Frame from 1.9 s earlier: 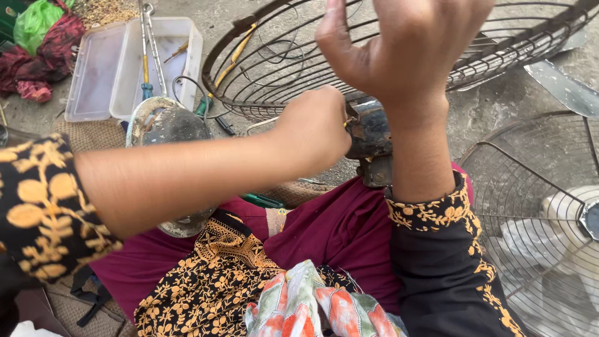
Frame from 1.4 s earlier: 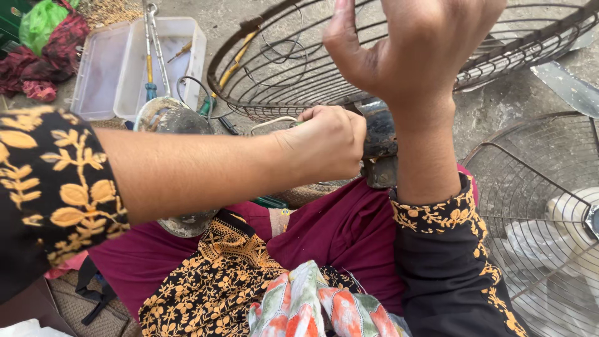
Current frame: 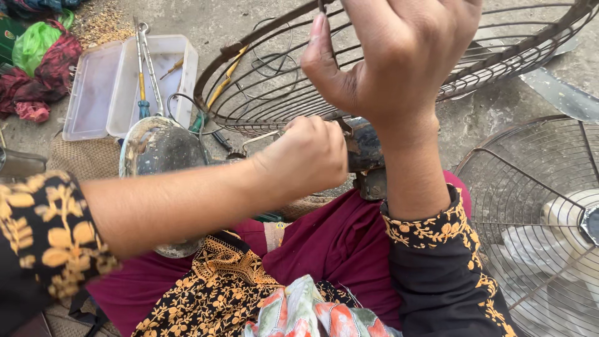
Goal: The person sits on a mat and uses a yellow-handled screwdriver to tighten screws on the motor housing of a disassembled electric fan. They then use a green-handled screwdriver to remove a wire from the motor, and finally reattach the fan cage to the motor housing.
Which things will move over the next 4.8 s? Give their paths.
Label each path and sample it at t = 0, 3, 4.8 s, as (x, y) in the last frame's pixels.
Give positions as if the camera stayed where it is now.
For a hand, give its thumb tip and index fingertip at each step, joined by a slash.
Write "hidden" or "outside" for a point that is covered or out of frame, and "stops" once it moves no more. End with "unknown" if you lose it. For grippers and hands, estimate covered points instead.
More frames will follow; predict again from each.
left hand: (318, 145)/(310, 138) (320, 156)/(328, 148) (311, 161)/(318, 151)
right hand: (339, 24)/outside (340, 25)/(348, 17) unknown

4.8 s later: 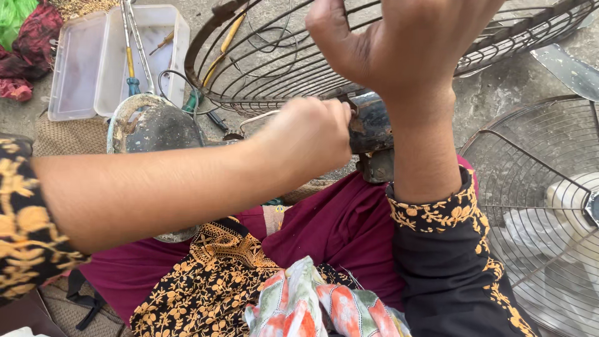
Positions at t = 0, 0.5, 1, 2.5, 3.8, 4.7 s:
left hand: (314, 139)/(322, 128) (337, 134)/(346, 118) (324, 138)/(350, 109) (336, 129)/(331, 125) (331, 135)/(329, 134) (325, 138)/(326, 130)

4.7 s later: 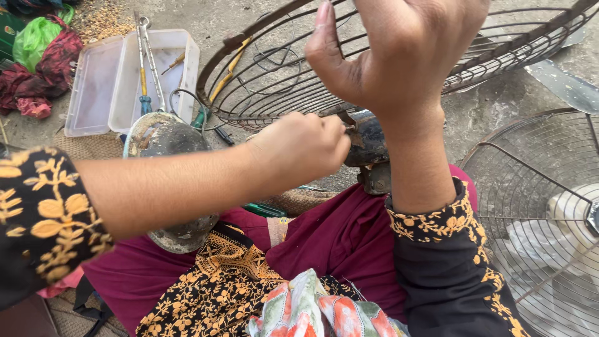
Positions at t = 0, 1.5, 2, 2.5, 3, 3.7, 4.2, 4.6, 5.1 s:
yellow and green screwdriver: hidden hidden hidden hidden (305, 154) (326, 138) (318, 136) (317, 137) (323, 140)
black table fan with rusty rear cage: (367, 133) (364, 134) (355, 149) (377, 135) (385, 130) (384, 121) (365, 115) (375, 120) (379, 118)
left hand: (320, 151)/(321, 143) (318, 146)/(327, 128) (321, 151)/(327, 147) (336, 140)/(337, 124) (334, 144)/(323, 116) (276, 107)/(283, 155) (256, 118)/(281, 159) (262, 130)/(284, 159) (335, 148)/(324, 171)
right hand: (346, 18)/(351, 4) (342, 23)/(345, 6) (340, 57)/(351, 27) (340, 153)/(350, 132) (345, 145)/(347, 135) (330, 143)/(337, 125) (319, 143)/(325, 125) (324, 141)/(329, 127) (333, 149)/(341, 125)

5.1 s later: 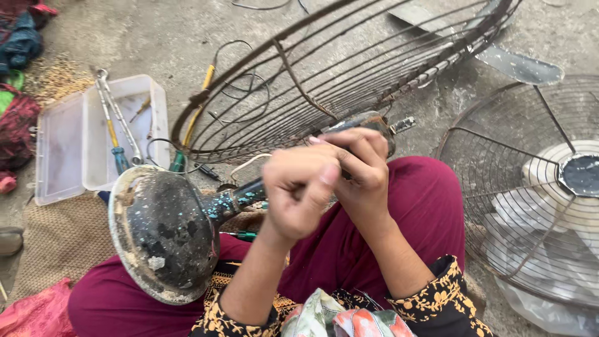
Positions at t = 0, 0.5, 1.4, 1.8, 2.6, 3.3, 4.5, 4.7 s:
yellow and green screwdriver: (309, 156) (316, 157) (323, 148) (320, 152) (322, 146) hidden (298, 166) (298, 158)
black table fan with rusty rear cage: (354, 125) (356, 129) (356, 128) (351, 137) (352, 135) (354, 131) (345, 131) (341, 148)
left hand: (322, 161)/(317, 185) (286, 162)/(299, 191) (278, 140)/(289, 175) (270, 154)/(286, 192) (285, 135)/(287, 176) (305, 134)/(328, 139) (288, 172)/(279, 173) (292, 165)/(290, 174)
right hand: (319, 162)/(322, 139) (316, 162)/(314, 144) (321, 158)/(322, 138) (327, 159)/(334, 134) (326, 158)/(329, 140) (326, 161)/(329, 144) (312, 162)/(314, 148) (314, 167)/(331, 138)

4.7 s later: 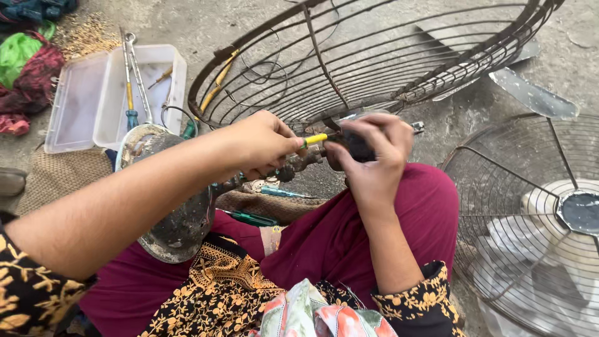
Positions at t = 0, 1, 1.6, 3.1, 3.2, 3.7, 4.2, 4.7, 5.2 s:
yellow and green screwdriver: (310, 140) (329, 140) hidden (333, 141) stops
black table fan with rusty rear cage: (354, 136) (362, 134) stops
left hand: (303, 146)/(300, 156) (324, 151)/(310, 142) (317, 164)/(319, 158) (327, 157)/(321, 136) (320, 159)/(315, 136) (320, 169)/(322, 159) (301, 170)/(305, 158) (333, 156)/(326, 143) (312, 165)/(319, 155)
right hand: (325, 150)/(347, 123) (333, 148)/(341, 132) (337, 149)/(340, 139) (339, 151)/(342, 137) (337, 152)/(341, 137) (339, 153)/(341, 137) (339, 153)/(352, 136) (343, 150)/(344, 138) (338, 151)/(346, 135)

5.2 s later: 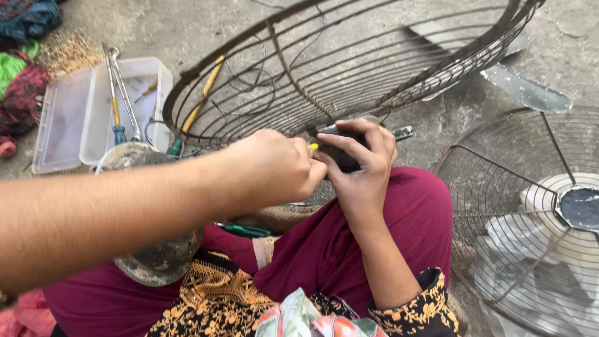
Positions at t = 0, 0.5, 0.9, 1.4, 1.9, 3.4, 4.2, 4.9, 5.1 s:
black table fan with rusty rear cage: (344, 139) (341, 141) (344, 139) (344, 137) (344, 136) (343, 138) (334, 146) (336, 150) (339, 154)
left hand: (292, 172)/(298, 161) (303, 157)/(296, 147) (287, 161)/(290, 152) (293, 172)/(286, 166) (303, 167)/(295, 156) (282, 165)/(291, 143) (298, 175)/(293, 179) (272, 169)/(280, 159) (292, 177)/(299, 162)
right hand: (318, 157)/(325, 140) (318, 157)/(324, 144) (317, 156)/(327, 140) (320, 153)/(327, 138) (322, 149)/(324, 140) (319, 159)/(326, 138) (317, 186)/(339, 128) (322, 181)/(338, 131) (321, 180)/(339, 133)

